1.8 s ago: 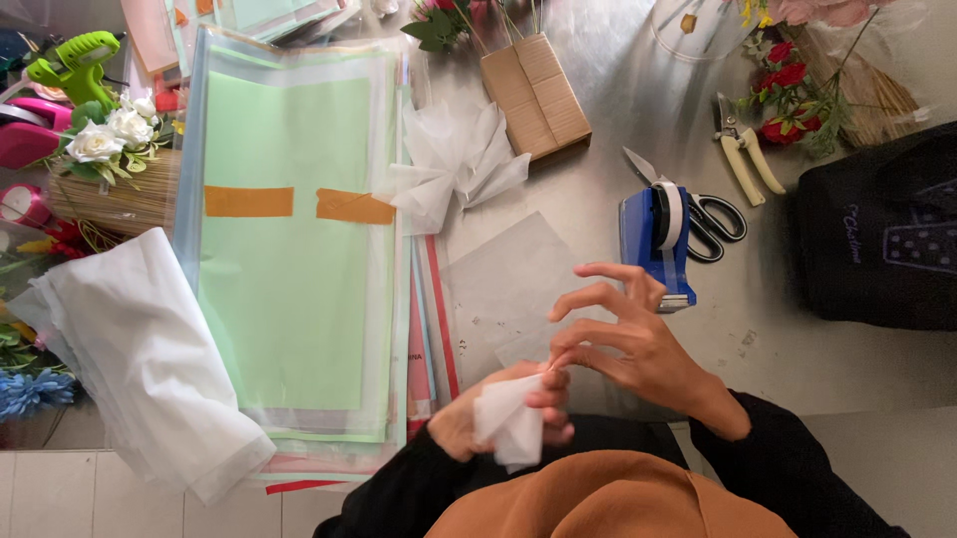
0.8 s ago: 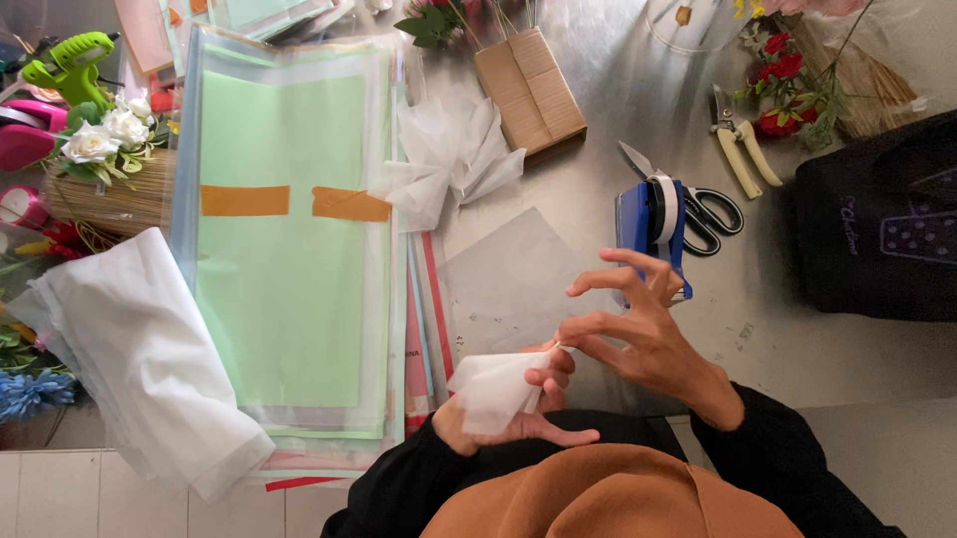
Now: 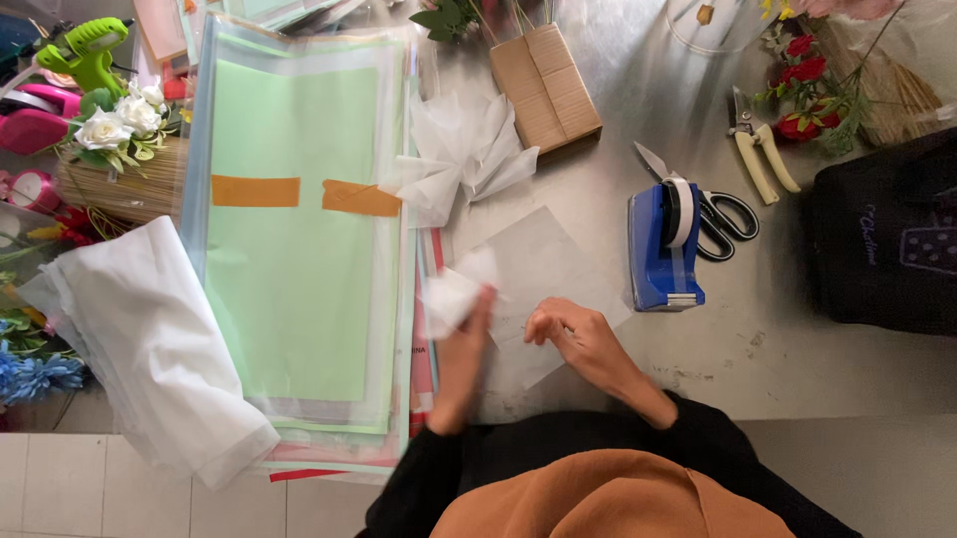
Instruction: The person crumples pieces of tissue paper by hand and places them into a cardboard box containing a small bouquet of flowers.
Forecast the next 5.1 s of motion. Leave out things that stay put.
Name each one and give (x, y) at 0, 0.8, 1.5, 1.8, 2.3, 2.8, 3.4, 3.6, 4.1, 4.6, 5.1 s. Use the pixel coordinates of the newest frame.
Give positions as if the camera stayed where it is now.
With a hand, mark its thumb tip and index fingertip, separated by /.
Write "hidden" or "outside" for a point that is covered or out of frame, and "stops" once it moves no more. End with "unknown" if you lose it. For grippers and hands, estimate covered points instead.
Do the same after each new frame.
white folded tissue piece: (456, 291) (388, 174) stops
white tissue paper square: (546, 276) (535, 297) (545, 293) (545, 292) (549, 281) (528, 306) (524, 308) (526, 309) (508, 296) (519, 267) (521, 252)
left hand: (490, 291)/(489, 297) (459, 317)/(485, 335) (455, 317)/(503, 289) (455, 317)/(518, 289) (462, 311)/(523, 287) (472, 307)/(521, 292) (517, 296)/(522, 286) (520, 298)/(518, 287) (500, 285)/(497, 276) (500, 267)/(518, 284) (511, 301)/(500, 283)
right hand: (537, 314)/(536, 345) (542, 326)/(552, 336) (547, 350)/(527, 311) (524, 375)/(504, 331) (570, 333)/(532, 292) (550, 294)/(531, 302) (548, 321)/(585, 275) (553, 307)/(570, 267) (569, 295)/(587, 251) (533, 308)/(528, 303) (561, 274)/(557, 267)

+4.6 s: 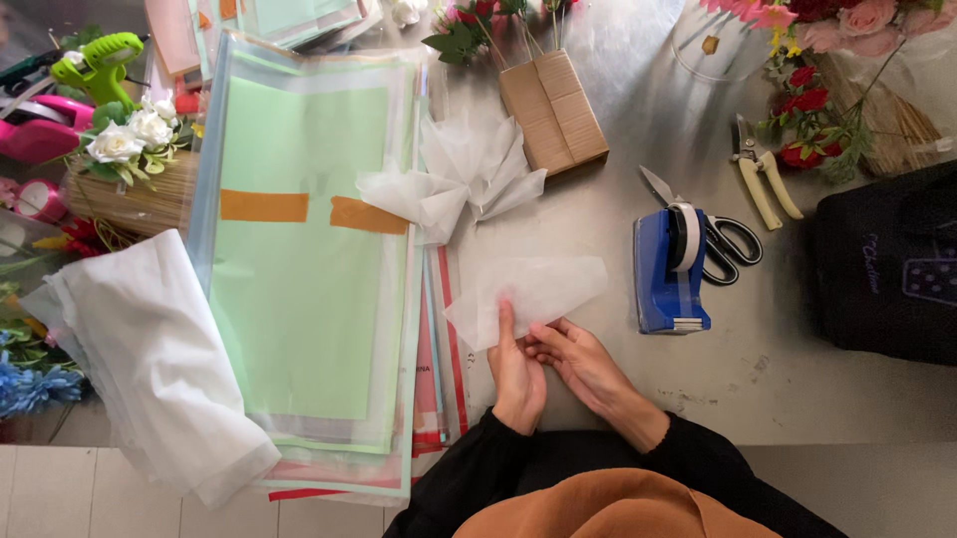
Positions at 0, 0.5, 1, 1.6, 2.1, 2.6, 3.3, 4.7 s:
white tissue paper square: (526, 296) (527, 294) (590, 326) (556, 336) hidden hidden (578, 348) hidden
left hand: (504, 288)/(521, 305) (514, 322)/(503, 304) (624, 344)/(609, 282) (542, 354)/(539, 331) (617, 360)/(613, 347) (567, 337)/(576, 369) (575, 350)/(569, 367) (587, 362)/(585, 357)
right hand: (535, 329)/(530, 323) (563, 296)/(559, 289) (568, 338)/(569, 321) (607, 334)/(612, 338) (587, 359)/(598, 361) (578, 353)/(582, 350) (583, 350)/(587, 347) (596, 365)/(602, 364)

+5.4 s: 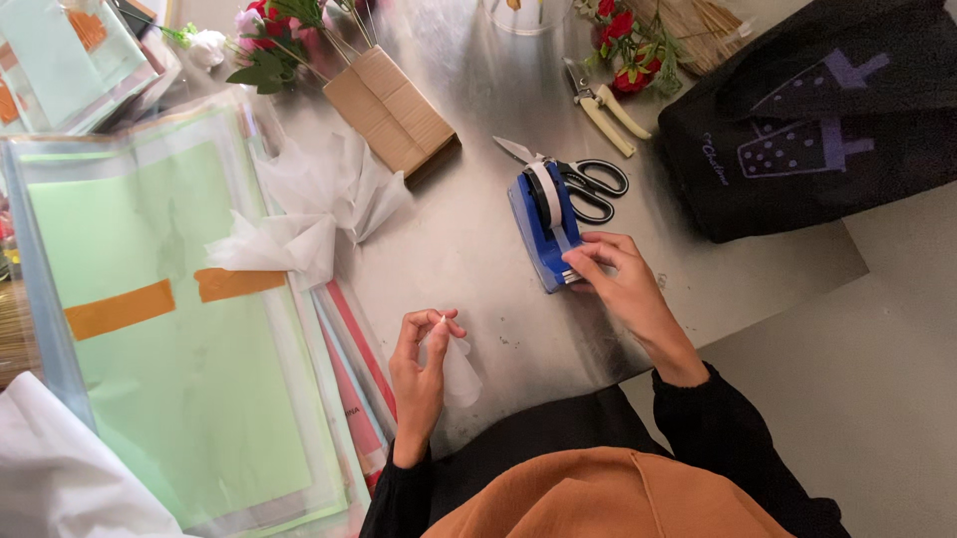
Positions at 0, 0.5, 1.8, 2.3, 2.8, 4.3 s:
white tissue paper square: (458, 369) (461, 371) (456, 398) (452, 399) (460, 409) (460, 391)
left hand: (441, 323)/(448, 327) (447, 324)/(453, 330) (455, 334)/(457, 335) (460, 346)/(457, 342) (463, 354)/(463, 351) (473, 349)/(459, 352)
right hand: (572, 253)/(570, 257) (586, 269)/(583, 278) (465, 347)/(443, 268) (458, 341)/(441, 277) (464, 357)/(445, 342) (461, 338)/(478, 338)

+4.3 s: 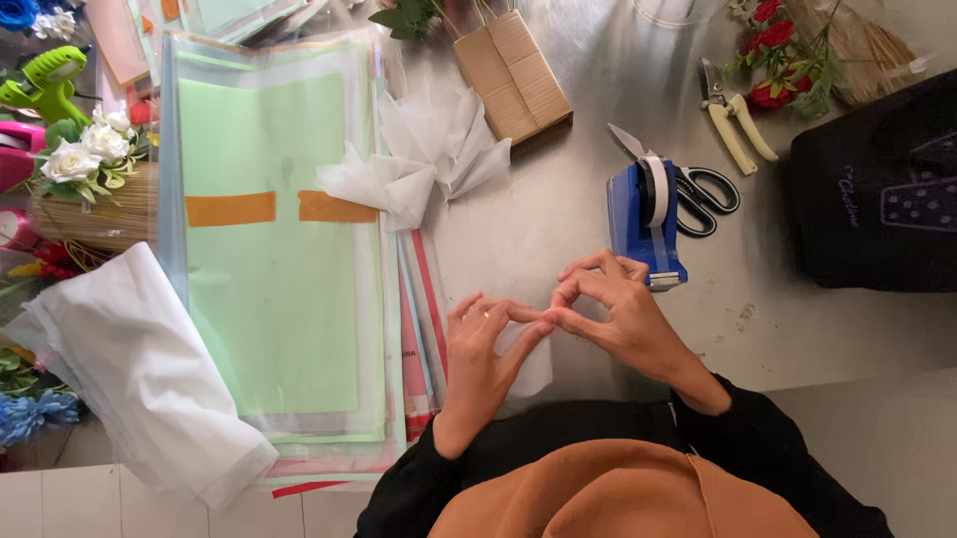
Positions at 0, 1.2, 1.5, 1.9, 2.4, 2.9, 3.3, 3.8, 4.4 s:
white tissue paper square: (529, 363) (546, 365) (507, 404) (528, 382) (503, 401) (476, 306) (441, 284) (480, 203) (406, 257)
bunch of folded white tissues: (435, 149) (435, 149) (435, 149) (435, 149) (435, 149) (435, 149) (435, 149) (413, 156) (374, 204)
cardboard box with flower bouquet: (511, 79) (511, 79) (511, 79) (511, 79) (511, 79) (511, 79) (511, 79) (494, 79) (508, 185)
left hand: (552, 327)/(536, 326) (557, 326)/(540, 323) (550, 344)/(551, 353) (561, 358)/(536, 320) (536, 345)/(550, 351) (539, 317)/(546, 306) (489, 291)/(493, 282) (453, 204)/(461, 200) (393, 250)/(385, 227)
right hand: (543, 313)/(558, 318) (556, 319)/(556, 319) (556, 335)/(553, 336) (548, 329)/(547, 327) (550, 338)/(537, 340) (539, 284)/(543, 324) (513, 272)/(505, 301) (484, 127)/(509, 76) (495, 254)/(529, 179)

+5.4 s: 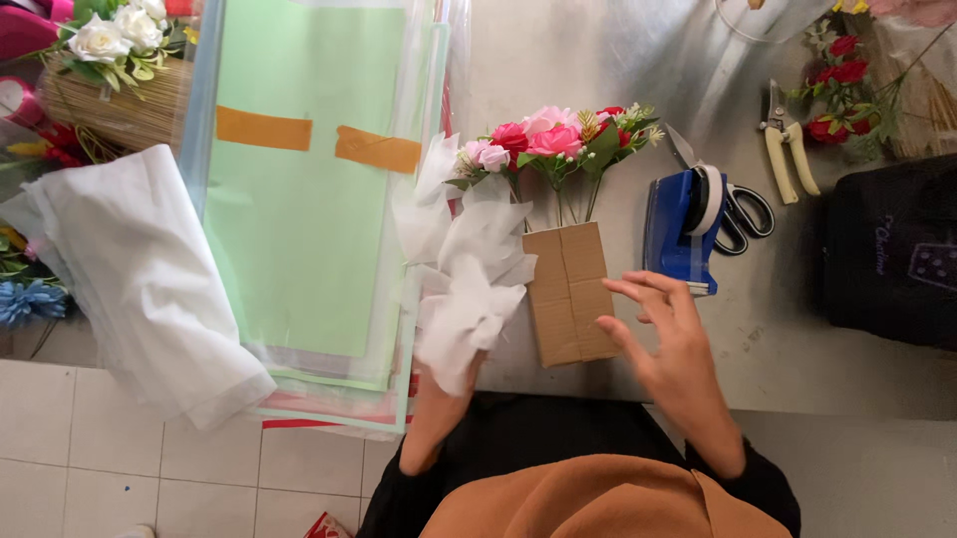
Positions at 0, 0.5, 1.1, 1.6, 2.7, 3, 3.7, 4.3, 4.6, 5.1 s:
white tissue paper square: (471, 306) (606, 285) (549, 190) (549, 184) (547, 187) (555, 187) (552, 189) (551, 189) (555, 186) (540, 190)
bunch of folded white tissues: (461, 247) (442, 219) stops
left hand: (502, 316)/(503, 296) (571, 334)/(556, 288) (516, 268)/(511, 245) (561, 276)/(562, 237) (561, 275)/(567, 239) (568, 276)/(566, 249) (573, 279)/(564, 255) (572, 281)/(561, 255) (558, 268)/(556, 240) (531, 250)/(518, 207)
right hand: (600, 322)/(605, 283) (592, 319)/(590, 304) (553, 220)/(569, 222) (552, 205)/(573, 214) (707, 234)/(725, 226) (706, 271)/(702, 260) (709, 292)/(707, 306) (674, 328)/(678, 332) (614, 285)/(603, 236) (561, 222)/(576, 182)

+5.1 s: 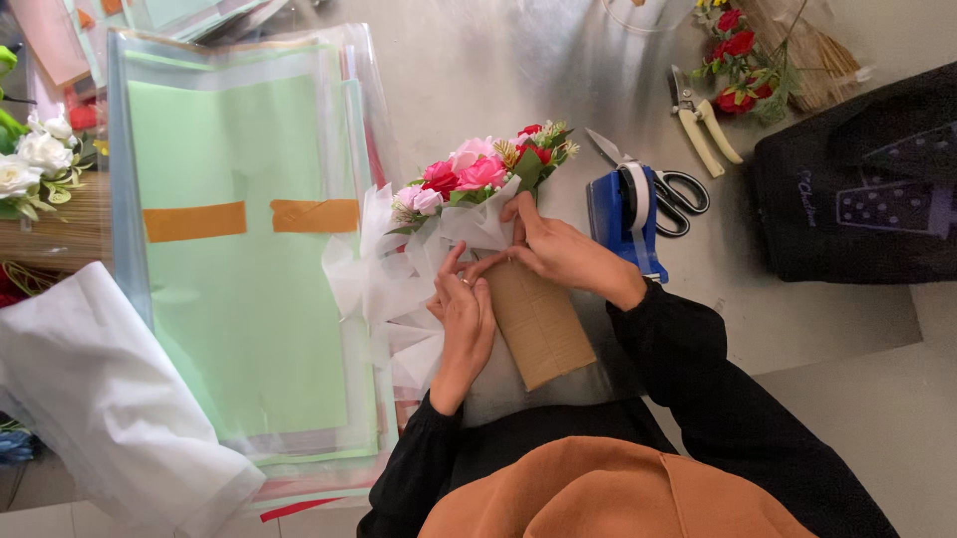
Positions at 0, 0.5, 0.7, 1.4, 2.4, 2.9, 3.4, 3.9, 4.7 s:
white folded tissue piece: (414, 356) (414, 356) (414, 356) (414, 356) (414, 356) (414, 356) (414, 356) (414, 321) (561, 213)
left hand: (484, 282)/(461, 245) (472, 278)/(457, 242) (483, 286)/(460, 246) (516, 286)/(506, 260) (526, 289)/(511, 259) (516, 283)/(508, 255) (447, 371)/(410, 335) (427, 351)/(395, 339) (513, 253)/(530, 235)
right hand: (505, 250)/(510, 208) (505, 254)/(513, 220) (508, 255)/(514, 219) (517, 247)/(517, 225) (531, 247)/(552, 244) (525, 280)/(528, 243) (548, 306)/(539, 289) (460, 339)/(455, 329) (538, 251)/(549, 227)

